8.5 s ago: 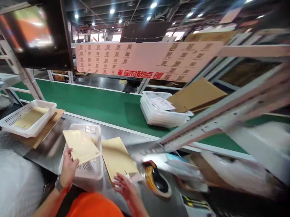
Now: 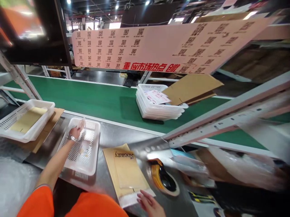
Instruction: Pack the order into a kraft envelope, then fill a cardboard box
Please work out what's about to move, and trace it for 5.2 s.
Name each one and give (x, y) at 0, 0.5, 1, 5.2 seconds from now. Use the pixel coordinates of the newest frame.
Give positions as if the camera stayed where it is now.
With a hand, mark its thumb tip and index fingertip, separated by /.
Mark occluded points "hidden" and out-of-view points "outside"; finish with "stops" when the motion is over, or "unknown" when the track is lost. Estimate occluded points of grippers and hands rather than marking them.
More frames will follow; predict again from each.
round tan product in clear packet: hidden (105, 149) (119, 164) (155, 214)
left hand: (80, 130)/(80, 129) (102, 151)/(99, 147) unknown
right hand: (139, 193)/(139, 192) (115, 152)/(114, 153) (129, 154)/(127, 154) outside/(160, 216)

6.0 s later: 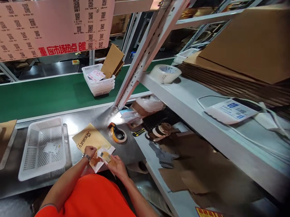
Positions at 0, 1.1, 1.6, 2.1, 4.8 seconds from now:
small kraft envelope with beauty logo: (94, 143) (94, 143) (90, 153) (86, 151) (109, 156)
large kraft padded mailer: (82, 139) (82, 139) (82, 139) (82, 139) (89, 140)
right hand: (107, 163)/(107, 156) (95, 162)/(107, 146) (102, 166)/(103, 160) (98, 160)/(100, 160) (107, 154)/(106, 154)

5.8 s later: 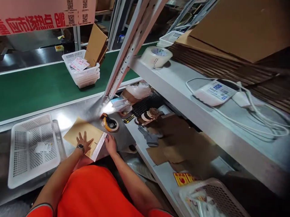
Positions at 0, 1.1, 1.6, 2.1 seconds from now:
large kraft padded mailer: (84, 137) (80, 131) (82, 135) (81, 134)
left hand: (90, 148)/(92, 138) (91, 144)/(89, 133) (96, 151)/(93, 134) (91, 150)/(91, 133)

